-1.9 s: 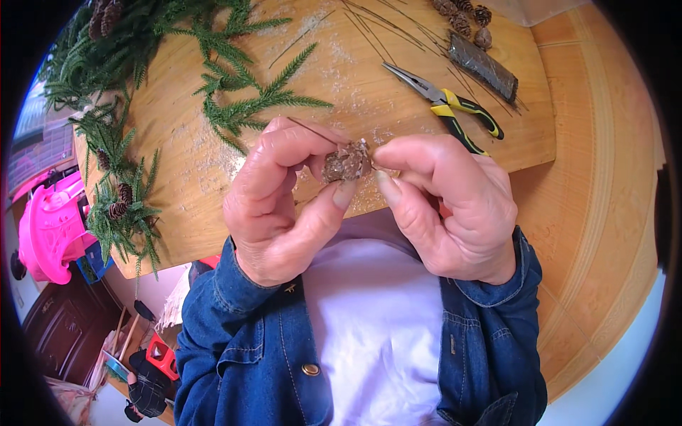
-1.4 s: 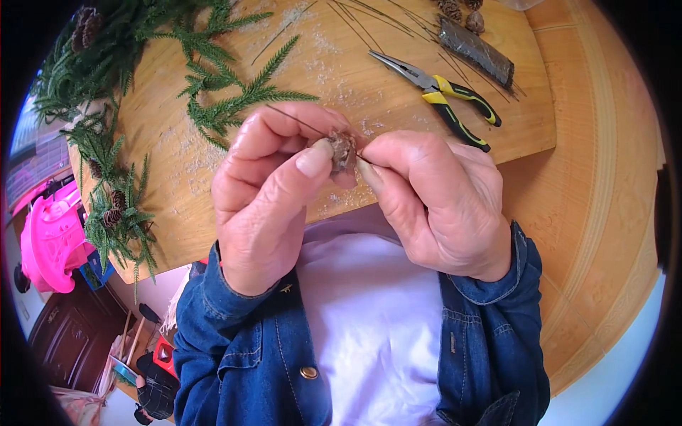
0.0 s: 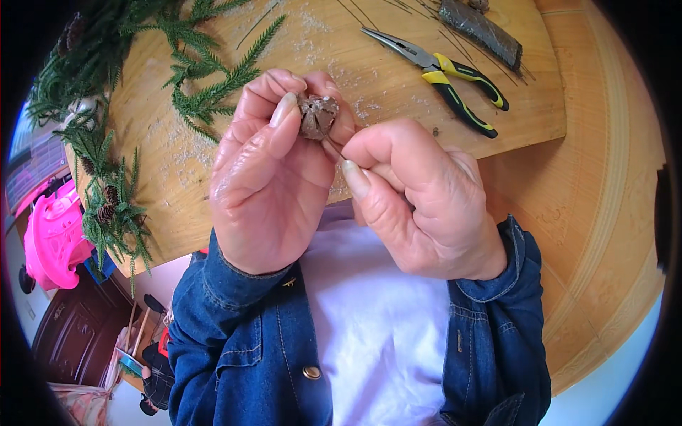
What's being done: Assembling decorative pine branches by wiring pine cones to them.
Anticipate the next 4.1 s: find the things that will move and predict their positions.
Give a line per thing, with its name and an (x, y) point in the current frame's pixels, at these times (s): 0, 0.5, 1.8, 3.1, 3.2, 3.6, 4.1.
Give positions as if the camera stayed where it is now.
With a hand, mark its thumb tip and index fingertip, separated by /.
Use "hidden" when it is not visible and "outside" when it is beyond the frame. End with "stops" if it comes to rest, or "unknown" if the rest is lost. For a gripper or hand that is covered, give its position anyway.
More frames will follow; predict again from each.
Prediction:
small brown pine cone: (317, 116) (310, 120) (321, 120) (355, 138) (354, 139) (374, 170) (357, 160)
thin brown wire: (332, 147) (326, 137) (333, 132) (336, 120) (335, 120) (374, 179) (361, 145)
left hand: (272, 118)/(296, 83) (265, 121)/(295, 86) (290, 140)/(298, 89) (341, 136)/(336, 106) (335, 138)/(331, 107) (357, 151)/(361, 121) (339, 164)/(344, 88)
right hand: (351, 172)/(351, 160) (356, 171)/(353, 157) (357, 171)/(357, 155) (369, 168)/(371, 147) (369, 169)/(375, 148) (363, 121)/(360, 100) (362, 113)/(386, 129)

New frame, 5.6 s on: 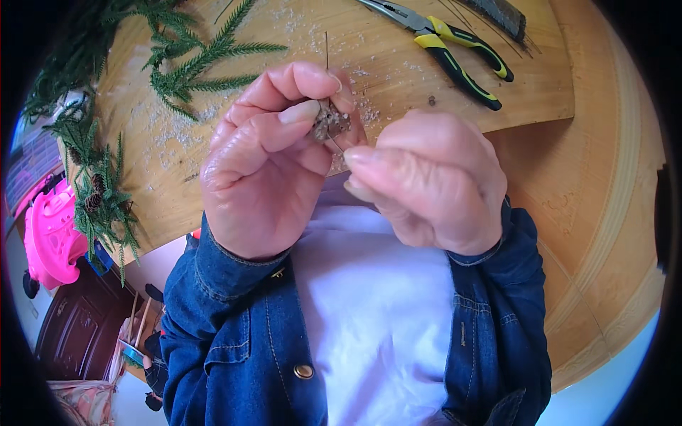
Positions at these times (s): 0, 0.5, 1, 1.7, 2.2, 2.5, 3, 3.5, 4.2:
small brown pine cone: (328, 120) (349, 147) (353, 152) (334, 134) (354, 169) (356, 167) (356, 152) (349, 150) (346, 169)
thin brown wire: (331, 136) (359, 123) (356, 120) (339, 116) (361, 159) (373, 158) (380, 142) (379, 127) (376, 153)
left hand: (295, 112)/(314, 85) (338, 136)/(355, 106) (341, 158)/(355, 114) (340, 142)/(351, 99) (345, 180)/(361, 145) (360, 185)/(369, 121) (349, 168)/(368, 115) (330, 165)/(354, 129) (350, 183)/(362, 155)
right hand: (355, 178)/(353, 174) (375, 162)/(395, 148) (374, 138)/(397, 130) (382, 115)/(390, 121) (373, 133)/(374, 136) (382, 125)/(386, 133) (406, 128)/(415, 131) (439, 129)/(445, 124) (386, 172)/(408, 176)

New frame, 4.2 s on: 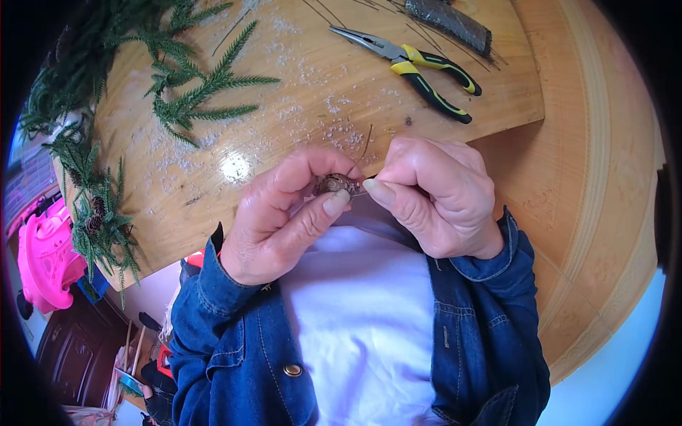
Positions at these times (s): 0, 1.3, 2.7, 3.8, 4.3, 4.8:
small brown pine cone: (336, 186) (337, 180) (320, 179) (321, 173) (308, 162) (291, 150)
thin brown wire: (361, 170) hidden hidden (330, 156) (321, 146) (312, 131)
left hand: (340, 199)/(349, 174) (343, 193)/(345, 171) (322, 179)/(333, 171) (318, 214)/(328, 181) (299, 175)/(294, 157) (281, 174)/(269, 138)
right hand: (371, 186)/(389, 188) (353, 178)/(362, 168) (341, 187)/(329, 181) (338, 152)/(354, 153) (338, 144)/(360, 151) (296, 155)/(281, 129)

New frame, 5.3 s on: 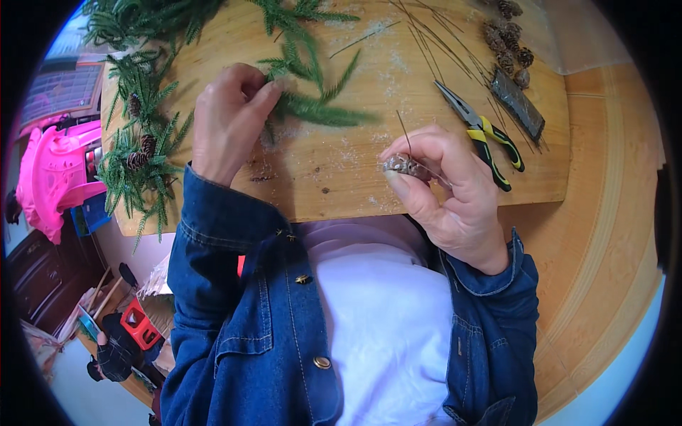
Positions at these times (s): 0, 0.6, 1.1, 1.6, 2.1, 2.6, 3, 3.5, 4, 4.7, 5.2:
small brown pine cone: (401, 165) (377, 166) (378, 197) (392, 180) (387, 164) (394, 180) (395, 180) (377, 200) (374, 219) (377, 216) (378, 232)
thin brown wire: (410, 149) hidden hidden (375, 160) (375, 147) (375, 135) (378, 149) (374, 157) (391, 167) hidden hidden
green pine sprig: (298, 103) (347, 118) (349, 121) (354, 124) (367, 149) (362, 165) (352, 167) (383, 176) (384, 204) (368, 189) (375, 206)
left hand: (270, 81)/(253, 87) (322, 131)/(320, 106) (324, 130)/(311, 103) (335, 143)/(325, 125) (351, 168)/(346, 144) (372, 175)/(369, 144) (371, 173)/(375, 155) (368, 166)/(371, 163) (387, 181)/(386, 181) (386, 203)/(381, 191) (382, 225)/(384, 209)
right hand: (395, 176)/(396, 148) (365, 177)/(379, 151) (369, 202)/(379, 183) (379, 185)/(390, 164) (377, 177)/(386, 127) (379, 190)/(388, 146) (378, 197)/(391, 157) (409, 174)/(414, 148) (395, 185)/(407, 175) (405, 194)/(418, 178) (407, 217)/(416, 203)

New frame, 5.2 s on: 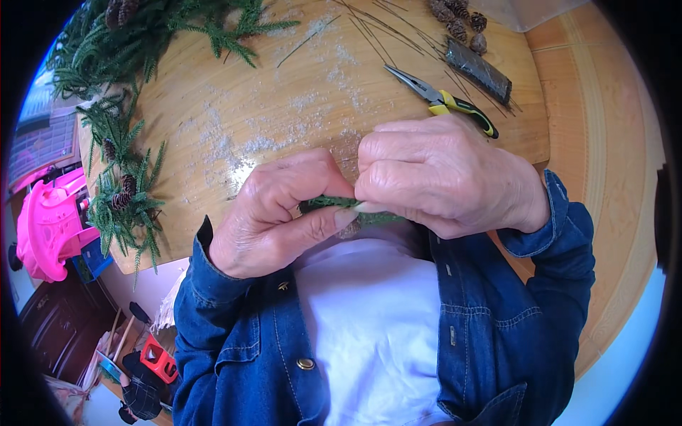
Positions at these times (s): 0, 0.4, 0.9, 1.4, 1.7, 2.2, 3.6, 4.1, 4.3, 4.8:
small brown pine cone: (347, 229) (351, 212) (354, 190) (364, 198) (352, 202) hidden (302, 167) (307, 168) (306, 170) (310, 179)
thin brown wire: hidden hidden (348, 155) (347, 157) (346, 158) hidden (295, 121) (296, 117) (297, 117) (304, 124)
green pine sprig: (343, 203) (356, 174) (342, 172) (360, 180) (354, 178) (355, 196) (308, 143) (315, 143) (316, 144) (319, 153)
yellow and black needle-nose pliers: (441, 103) (441, 103) (441, 103) (441, 103) (441, 103) (441, 103) (441, 103) (445, 104) (447, 111) (417, 151)
left hand: (350, 221)/(350, 205) (346, 189)/(344, 171) (342, 186)/(343, 175) (358, 202)/(346, 185) (339, 183)/(342, 178) (344, 205)/(351, 192) (291, 147)/(290, 138) (289, 138)/(299, 124) (291, 138)/(300, 127) (296, 148)/(307, 139)
right hand: (373, 209)/(378, 192) (369, 178)/(381, 167) (366, 175)/(371, 157) (355, 155)/(355, 158) (399, 142)/(395, 126) (399, 191)/(402, 178) (460, 148)/(474, 127) (472, 146)/(474, 119) (477, 145)/(472, 124) (460, 200)/(446, 171)

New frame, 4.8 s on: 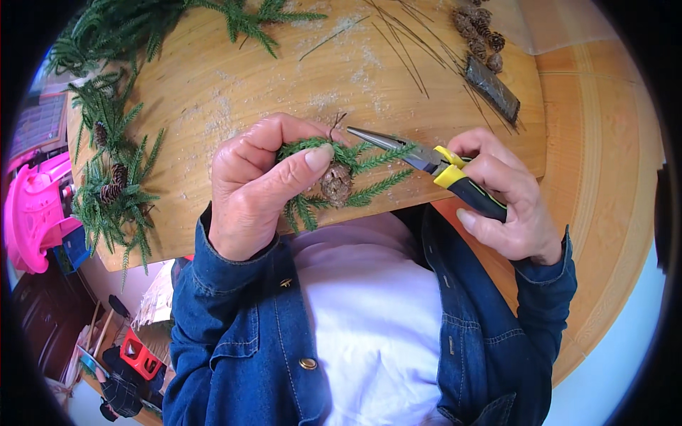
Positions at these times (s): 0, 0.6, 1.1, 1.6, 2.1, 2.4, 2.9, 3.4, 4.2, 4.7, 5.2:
small brown pine cone: (336, 184) (342, 198) (346, 203) (341, 195) (335, 209) (334, 212) (341, 206) (350, 229) (342, 227) (318, 239) (285, 252)
thin brown wire: (334, 127) (345, 142) (349, 145) (339, 144) (342, 156) (340, 158) (344, 157) (358, 179) (352, 183) (352, 194) hidden
green pine sprig: (346, 159) (352, 172) (358, 178) (355, 176) (351, 186) (351, 189) (357, 189) (364, 204) (359, 206) (347, 230) (293, 228)
yellow and black needle-nose pliers: (443, 166) (438, 173) (438, 173) (428, 175) (448, 167) (432, 184) (430, 187) (451, 191) (433, 204) (428, 208) (404, 217)
left hand: (325, 151)/(334, 142) (336, 162)/(341, 157) (338, 165)/(350, 148) (330, 155)/(339, 142) (329, 166)/(337, 146) (329, 166)/(336, 150) (332, 168)/(339, 154) (350, 194)/(352, 125) (341, 187)/(342, 124) (328, 199)/(369, 134) (266, 216)/(264, 146)
right hand: (471, 213)/(461, 186) (466, 230)/(455, 196) (467, 227)/(453, 197) (446, 193)/(454, 187) (467, 207)/(458, 186) (459, 215)/(443, 199) (453, 217)/(446, 198) (485, 257)/(453, 220) (459, 252)/(438, 231) (446, 250)/(432, 226) (435, 257)/(415, 228)

